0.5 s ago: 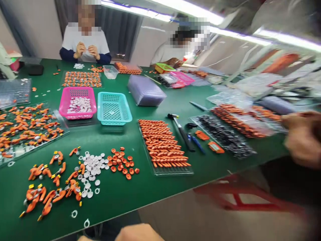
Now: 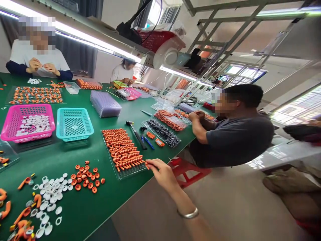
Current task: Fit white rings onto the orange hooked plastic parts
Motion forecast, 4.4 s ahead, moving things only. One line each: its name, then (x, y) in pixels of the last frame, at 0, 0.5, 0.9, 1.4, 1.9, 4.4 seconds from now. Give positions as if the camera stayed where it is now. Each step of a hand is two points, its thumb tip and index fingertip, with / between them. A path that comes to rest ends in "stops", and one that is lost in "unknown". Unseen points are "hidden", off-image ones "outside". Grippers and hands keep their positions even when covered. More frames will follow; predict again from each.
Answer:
orange hooked plastic part: (147, 165) (144, 173) stops
orange hooked plastic part: (25, 181) (25, 181) (23, 192) (18, 200) outside (87, 236)
right hand: (148, 162)/(144, 162) (147, 164)/(144, 164) (119, 191)/(113, 189) (70, 223)/(59, 223) outside/(65, 236) (86, 234)/outside

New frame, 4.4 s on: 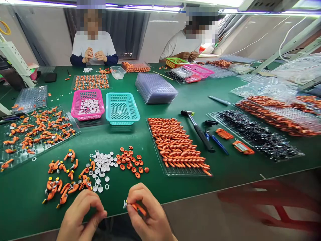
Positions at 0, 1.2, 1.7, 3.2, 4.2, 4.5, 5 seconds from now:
orange hooked plastic part: (137, 208) (127, 230) (125, 227) (124, 240) outside outside outside
left hand: (105, 209)/(102, 220) outside (130, 236)/(121, 236) (126, 236)/outside outside (128, 240)/outside (125, 236)/outside
right hand: (130, 203)/(128, 208) (124, 238)/(124, 230) (123, 220)/(124, 231) (126, 240)/outside outside outside outside

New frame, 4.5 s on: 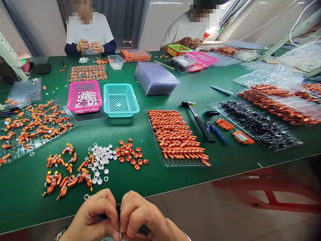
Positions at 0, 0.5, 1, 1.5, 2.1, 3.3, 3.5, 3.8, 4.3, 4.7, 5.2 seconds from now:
left hand: (126, 231)/(118, 240) (123, 227)/outside (126, 231)/outside (123, 226)/outside (125, 229)/(120, 240) (119, 229)/(119, 238) (125, 229)/outside (122, 228)/(120, 240) (120, 226)/outside (123, 227)/outside (114, 224)/outside
right hand: outside outside outside outside (129, 239)/outside (127, 239)/outside (126, 234)/(134, 240) (127, 231)/(132, 237) (128, 234)/outside (130, 231)/outside (134, 235)/outside

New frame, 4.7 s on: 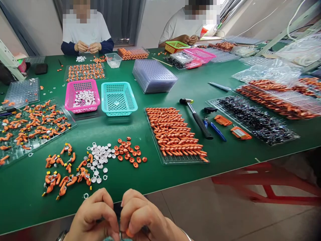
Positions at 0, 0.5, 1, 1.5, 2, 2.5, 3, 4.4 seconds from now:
left hand: (121, 225)/(118, 240) (112, 222)/outside (113, 222)/outside (113, 223)/outside (113, 223)/outside (115, 223)/outside (112, 222)/outside (106, 224)/(109, 240)
right hand: (128, 229)/(131, 239) (132, 232)/outside (132, 237)/outside (133, 238)/outside (133, 239)/outside (133, 238)/outside (132, 236)/outside (132, 228)/(135, 240)

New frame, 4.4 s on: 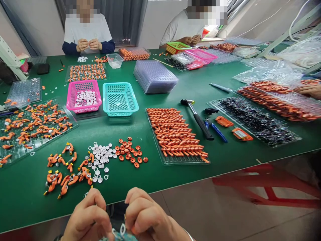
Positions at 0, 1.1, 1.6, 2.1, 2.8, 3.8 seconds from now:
orange hooked plastic part: (132, 230) (139, 198) (134, 201) (135, 199) (132, 200) (126, 197)
small white round piece: hidden (117, 187) (120, 198) (117, 198) (118, 197) (115, 196)
left hand: (108, 223)/(110, 238) (114, 186)/(118, 186) (113, 201)/(123, 198) (112, 201)/(119, 195) stops
right hand: (134, 226)/(136, 239) (135, 199)/(137, 195) (131, 199)/(132, 197) (132, 196)/(130, 201) (128, 198)/(126, 202) (121, 196)/(122, 202)

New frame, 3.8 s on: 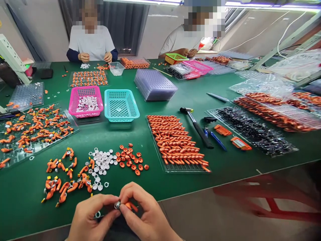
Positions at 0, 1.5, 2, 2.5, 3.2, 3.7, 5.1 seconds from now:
orange hooked plastic part: (128, 206) (127, 218) (126, 219) (129, 216) (123, 164) (140, 174) (119, 206)
small white round piece: (117, 205) (118, 220) (117, 218) (120, 215) (129, 189) (134, 175) (113, 205)
right hand: (123, 206)/(124, 212) (114, 220)/(122, 219) (122, 218)/(120, 224) (125, 213)/(122, 218) (125, 165)/(122, 170) (135, 173)/(137, 177) (114, 204)/(117, 211)

